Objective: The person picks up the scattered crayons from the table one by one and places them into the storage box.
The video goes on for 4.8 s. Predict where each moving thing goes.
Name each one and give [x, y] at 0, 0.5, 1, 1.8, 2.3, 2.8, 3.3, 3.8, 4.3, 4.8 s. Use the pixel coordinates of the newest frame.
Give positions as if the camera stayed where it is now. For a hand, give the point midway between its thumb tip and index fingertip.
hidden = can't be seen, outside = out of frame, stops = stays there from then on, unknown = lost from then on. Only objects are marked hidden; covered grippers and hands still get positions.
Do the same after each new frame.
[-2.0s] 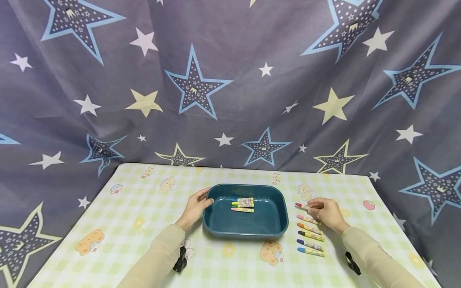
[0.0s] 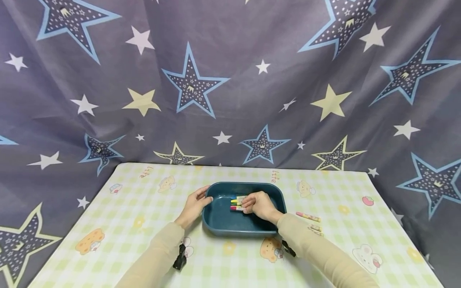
pink crayon: [308, 216] [308, 216] [308, 216] [308, 216] [308, 216] [308, 216] [306, 214] [308, 207] [291, 191] [259, 196]
right hand: [237, 206] [238, 206] [236, 201] [264, 185] [296, 199] [301, 211] [300, 212] [304, 205] [289, 189] [257, 194]

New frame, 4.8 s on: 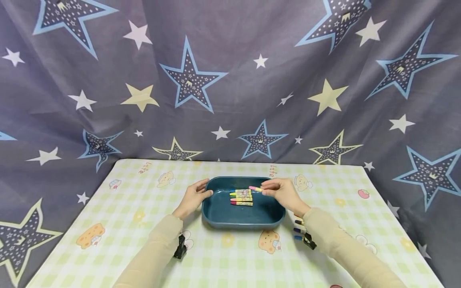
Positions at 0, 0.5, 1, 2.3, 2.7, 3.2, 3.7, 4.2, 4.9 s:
pink crayon: [257, 190] [244, 195] [241, 202] [245, 206] stops
right hand: [255, 188] [241, 193] [238, 200] [238, 195] [245, 184] [279, 187] [297, 205] [297, 211] [298, 209]

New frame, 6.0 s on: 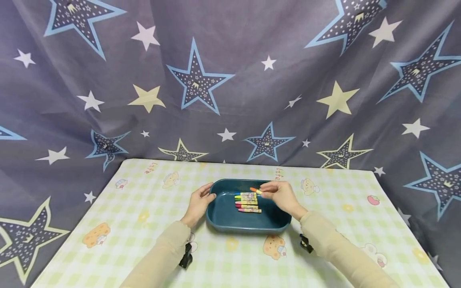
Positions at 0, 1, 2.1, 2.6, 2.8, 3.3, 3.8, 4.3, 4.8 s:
orange crayon: [259, 192] [244, 213] stops
black crayon: [314, 230] [314, 230] [314, 230] [314, 230] [314, 230] [312, 231] [313, 227] [313, 220] [301, 196]
right hand: [254, 190] [239, 208] [290, 198] [309, 219] [308, 223] [306, 226] [307, 225] [309, 219] [296, 196]

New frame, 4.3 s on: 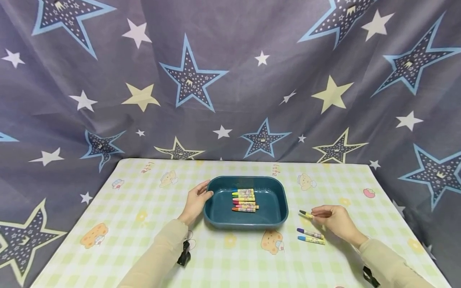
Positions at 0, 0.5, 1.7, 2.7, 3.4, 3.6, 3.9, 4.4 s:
black crayon: [309, 215] [297, 191] [244, 208] [244, 213] stops
right hand: [305, 214] [292, 191] [234, 202] [238, 204] [247, 190] [266, 189] [289, 200] [300, 225]

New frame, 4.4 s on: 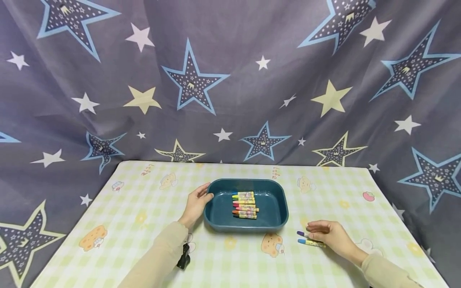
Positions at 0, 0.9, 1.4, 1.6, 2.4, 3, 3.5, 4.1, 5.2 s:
purple crayon: [309, 235] [308, 231] [306, 205] [294, 195] [241, 202] [243, 215] [243, 215] hidden hidden
right hand: [300, 228] [299, 229] [300, 204] [288, 194] [239, 202] [236, 214] [237, 212] [242, 200] [307, 234]

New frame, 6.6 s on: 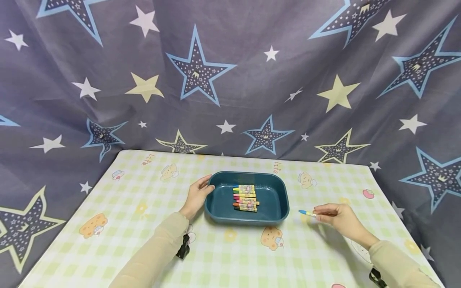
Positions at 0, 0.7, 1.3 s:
light blue crayon: [310, 214] [277, 196] [244, 206]
right hand: [307, 213] [276, 194] [242, 203]

